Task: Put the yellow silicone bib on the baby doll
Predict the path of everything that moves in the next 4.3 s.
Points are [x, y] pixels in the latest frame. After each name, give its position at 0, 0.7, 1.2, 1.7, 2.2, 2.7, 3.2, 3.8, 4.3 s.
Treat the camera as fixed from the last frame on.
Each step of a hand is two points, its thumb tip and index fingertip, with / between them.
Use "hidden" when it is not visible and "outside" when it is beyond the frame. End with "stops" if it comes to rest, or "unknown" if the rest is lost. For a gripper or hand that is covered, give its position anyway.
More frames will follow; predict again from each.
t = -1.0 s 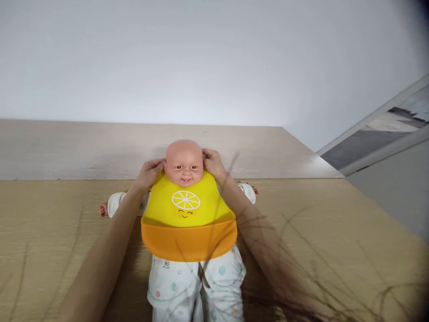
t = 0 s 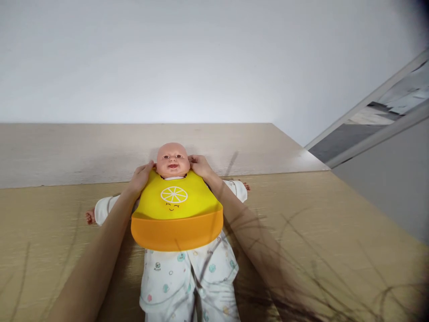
yellow silicone bib with orange pocket: [176, 211] [175, 210] [174, 208] [174, 206] [176, 201] [178, 201] [177, 200] [173, 196] [173, 195]
left hand: [157, 160]/[159, 169] [159, 172]/[158, 170] [159, 172]/[156, 168] [155, 172]/[154, 164] [157, 171]/[156, 166] [155, 174]/[157, 165] [151, 173]/[154, 167] [146, 169]/[148, 168] [130, 185]/[132, 187]

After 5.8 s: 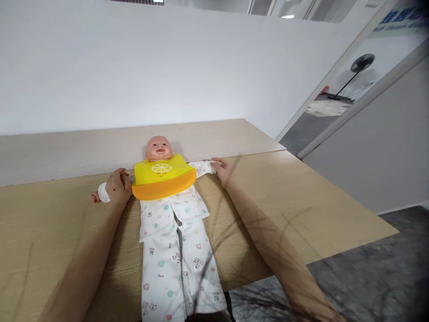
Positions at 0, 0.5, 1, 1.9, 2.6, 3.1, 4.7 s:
left hand: [124, 177]/[125, 169] [123, 178]/[125, 171] [120, 178]/[119, 171] [122, 178]/[121, 175] [132, 198]/[136, 201] [127, 196]/[130, 196] [126, 196]/[131, 197]
right hand: [211, 163]/[211, 160] [209, 163]/[210, 158] [212, 162]/[212, 155] [210, 165]/[208, 165] [195, 182]/[192, 182] [201, 179]/[200, 178] unknown

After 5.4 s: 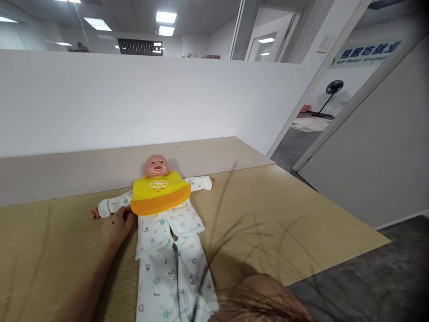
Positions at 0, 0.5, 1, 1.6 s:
left hand: [130, 212]/[131, 212] [135, 209]/[130, 202] [137, 212]/[136, 201] [125, 202]/[120, 192]

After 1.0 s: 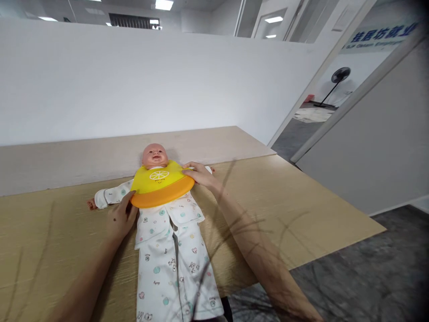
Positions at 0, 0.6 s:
left hand: [135, 203]/[133, 192] [121, 193]/[116, 183]

